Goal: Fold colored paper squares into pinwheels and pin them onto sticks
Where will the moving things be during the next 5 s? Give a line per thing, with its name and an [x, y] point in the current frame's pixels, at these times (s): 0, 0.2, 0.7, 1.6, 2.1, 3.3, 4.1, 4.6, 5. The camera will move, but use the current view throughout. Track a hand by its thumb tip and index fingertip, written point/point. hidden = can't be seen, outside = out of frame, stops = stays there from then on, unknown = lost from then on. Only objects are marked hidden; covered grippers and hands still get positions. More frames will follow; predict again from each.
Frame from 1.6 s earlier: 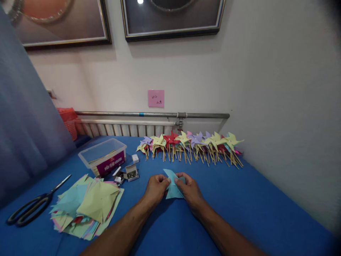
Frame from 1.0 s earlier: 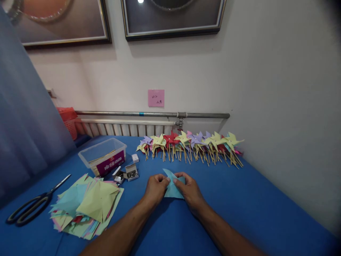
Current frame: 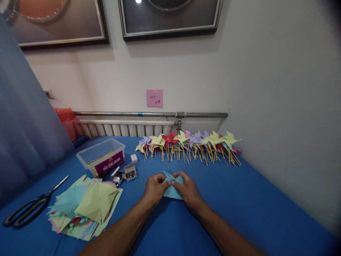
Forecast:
light blue paper pinwheel: [172, 186] [172, 185] [171, 184] [166, 178] [168, 181] [169, 185] [171, 182] stops
left hand: [173, 181]/[168, 184] [172, 181]/[167, 183] [171, 180]/[166, 183] [164, 174]/[159, 176] [167, 177]/[161, 180] [170, 179]/[165, 182] [172, 178]/[168, 182] [172, 177]/[169, 184] [175, 180]/[170, 183]
right hand: [172, 181]/[173, 178] [172, 181]/[173, 177] [171, 181]/[172, 176] [176, 176]/[172, 166] [172, 178]/[172, 183] [171, 180]/[174, 184] [173, 179]/[175, 172] stops

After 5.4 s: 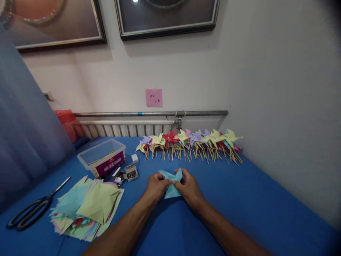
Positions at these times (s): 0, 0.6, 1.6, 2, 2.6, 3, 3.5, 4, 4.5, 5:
light blue paper pinwheel: [172, 183] [164, 174] [169, 175] [171, 178] [172, 179] stops
left hand: [173, 180]/[167, 182] [165, 174]/[159, 176] [169, 176]/[166, 179] [171, 177]/[168, 179] [173, 179]/[170, 181] [173, 178]/[170, 182] [175, 182]/[172, 185] stops
right hand: [173, 181]/[173, 172] [168, 185]/[167, 184] [171, 179]/[175, 185] [171, 176]/[171, 177] stops

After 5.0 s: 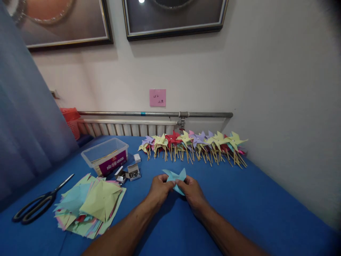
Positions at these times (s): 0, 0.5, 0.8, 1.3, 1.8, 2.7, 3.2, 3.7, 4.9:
left hand: [176, 182]/[174, 184] [156, 170]/[155, 173] [133, 170]/[132, 173] [133, 173]/[134, 174] [135, 172]/[135, 175] [135, 175]/[136, 176] [136, 175]/[137, 176] [137, 173]/[139, 175] [155, 184]/[159, 186]

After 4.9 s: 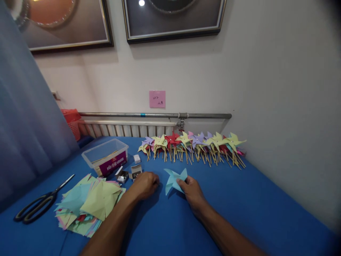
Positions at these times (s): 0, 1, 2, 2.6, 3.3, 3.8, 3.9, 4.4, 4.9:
left hand: [155, 184]/[158, 186] [157, 185]/[158, 185] [171, 182]/[172, 183] stops

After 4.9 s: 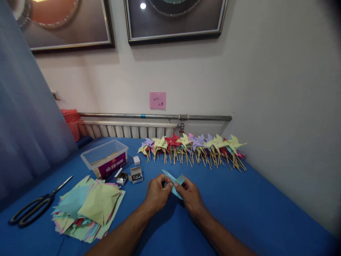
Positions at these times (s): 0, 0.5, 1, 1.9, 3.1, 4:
right hand: [173, 181]/[175, 185] [173, 182]/[173, 183] [173, 182]/[174, 184] [174, 180]/[174, 179] [172, 183]/[170, 179] [172, 183]/[170, 181]

